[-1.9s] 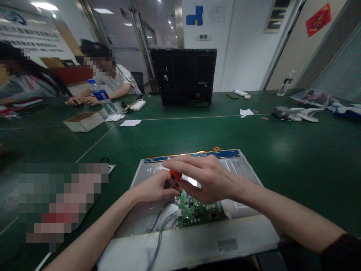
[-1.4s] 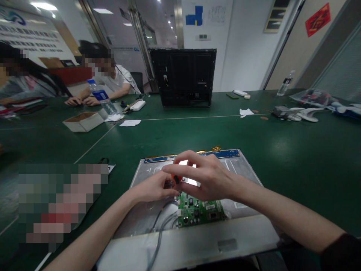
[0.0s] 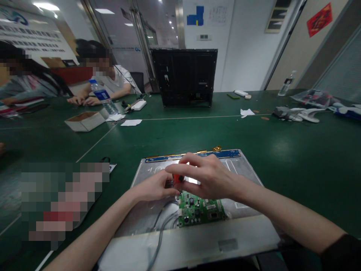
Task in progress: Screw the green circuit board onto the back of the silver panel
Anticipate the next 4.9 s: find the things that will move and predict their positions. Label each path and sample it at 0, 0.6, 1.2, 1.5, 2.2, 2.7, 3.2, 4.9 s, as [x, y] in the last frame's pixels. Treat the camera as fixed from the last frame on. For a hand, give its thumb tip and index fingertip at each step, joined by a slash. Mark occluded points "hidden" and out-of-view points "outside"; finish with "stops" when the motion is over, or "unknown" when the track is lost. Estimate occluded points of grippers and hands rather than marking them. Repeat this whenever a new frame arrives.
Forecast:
right hand: [178, 184]/[168, 173] [179, 183]/[168, 171] [182, 182]/[167, 168] [180, 184]/[167, 171] [179, 183]/[168, 171] [184, 180]/[168, 167] [180, 183]/[168, 169] [182, 184]/[166, 171]

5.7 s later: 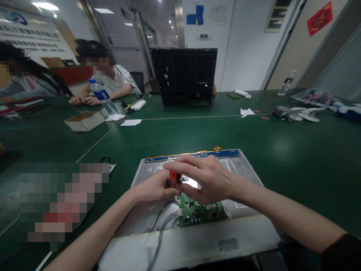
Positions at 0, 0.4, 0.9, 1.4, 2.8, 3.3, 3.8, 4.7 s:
right hand: [180, 184]/[165, 169] [180, 183]/[166, 171] [184, 182]/[165, 167] [180, 184]/[164, 172] [176, 190]/[169, 176] [181, 185]/[167, 173] stops

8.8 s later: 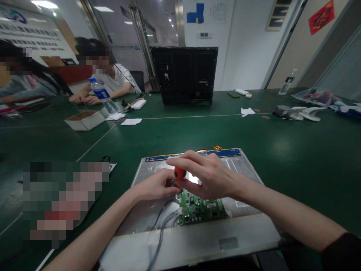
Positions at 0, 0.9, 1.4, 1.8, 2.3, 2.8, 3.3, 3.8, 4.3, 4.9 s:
orange-handled screwdriver: [180, 176] [180, 177] [180, 177] [181, 179] [180, 176] [181, 174] [181, 173] [184, 169] [187, 170] [185, 172]
right hand: [180, 181]/[168, 164] [179, 182]/[168, 169] [185, 181]/[168, 169] [180, 184]/[173, 175] [183, 182]/[168, 166] [181, 180]/[172, 171] [171, 180]/[180, 176] [182, 176]/[183, 169] [183, 177]/[187, 173] [188, 177]/[183, 173]

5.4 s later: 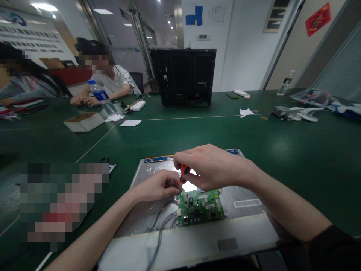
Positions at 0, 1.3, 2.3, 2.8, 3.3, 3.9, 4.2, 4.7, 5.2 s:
right hand: [186, 177]/[180, 173] [173, 182]/[177, 178] [172, 183]/[175, 170] [174, 176]/[170, 164] [173, 178]/[174, 168] [174, 184]/[173, 176] [168, 187]/[177, 179] [176, 182]/[174, 175] [172, 182]/[175, 175]

